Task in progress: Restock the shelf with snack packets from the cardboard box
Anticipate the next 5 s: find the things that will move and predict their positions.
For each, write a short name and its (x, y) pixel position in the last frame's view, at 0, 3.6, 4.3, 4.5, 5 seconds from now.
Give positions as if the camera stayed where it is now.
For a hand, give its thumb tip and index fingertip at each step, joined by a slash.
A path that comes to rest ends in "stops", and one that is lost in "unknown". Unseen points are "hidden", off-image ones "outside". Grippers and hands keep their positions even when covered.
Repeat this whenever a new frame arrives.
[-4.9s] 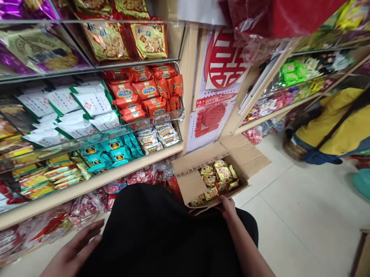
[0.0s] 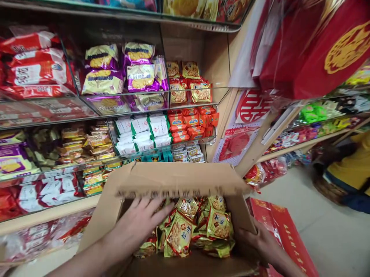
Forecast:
open cardboard box of snacks: (180, 222) (209, 82) stops
red and gold snack packet: (191, 70) (191, 70) (183, 71) stops
left hand: (147, 216)/(172, 203) (170, 106)/(180, 100) (188, 80)/(180, 91) (188, 78)/(180, 91) (191, 74)/(181, 89)
right hand: (242, 227)/(236, 217) (172, 90)/(169, 78) unknown

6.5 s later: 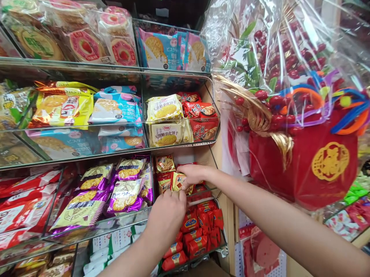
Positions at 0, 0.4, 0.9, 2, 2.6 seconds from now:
red and gold snack packet: (182, 182) (170, 185) (168, 189) stops
red and gold snack packet: hidden hidden (183, 171) (177, 160) (169, 167)
left hand: (184, 204)/(182, 194) (182, 207)/(180, 199) (180, 208)/(180, 203) (176, 213)/(180, 204) (176, 209)/(180, 203)
right hand: (182, 190)/(176, 178) (177, 192)/(171, 178) (195, 177)/(190, 173) (180, 162)/(179, 154) (170, 169)/(165, 157)

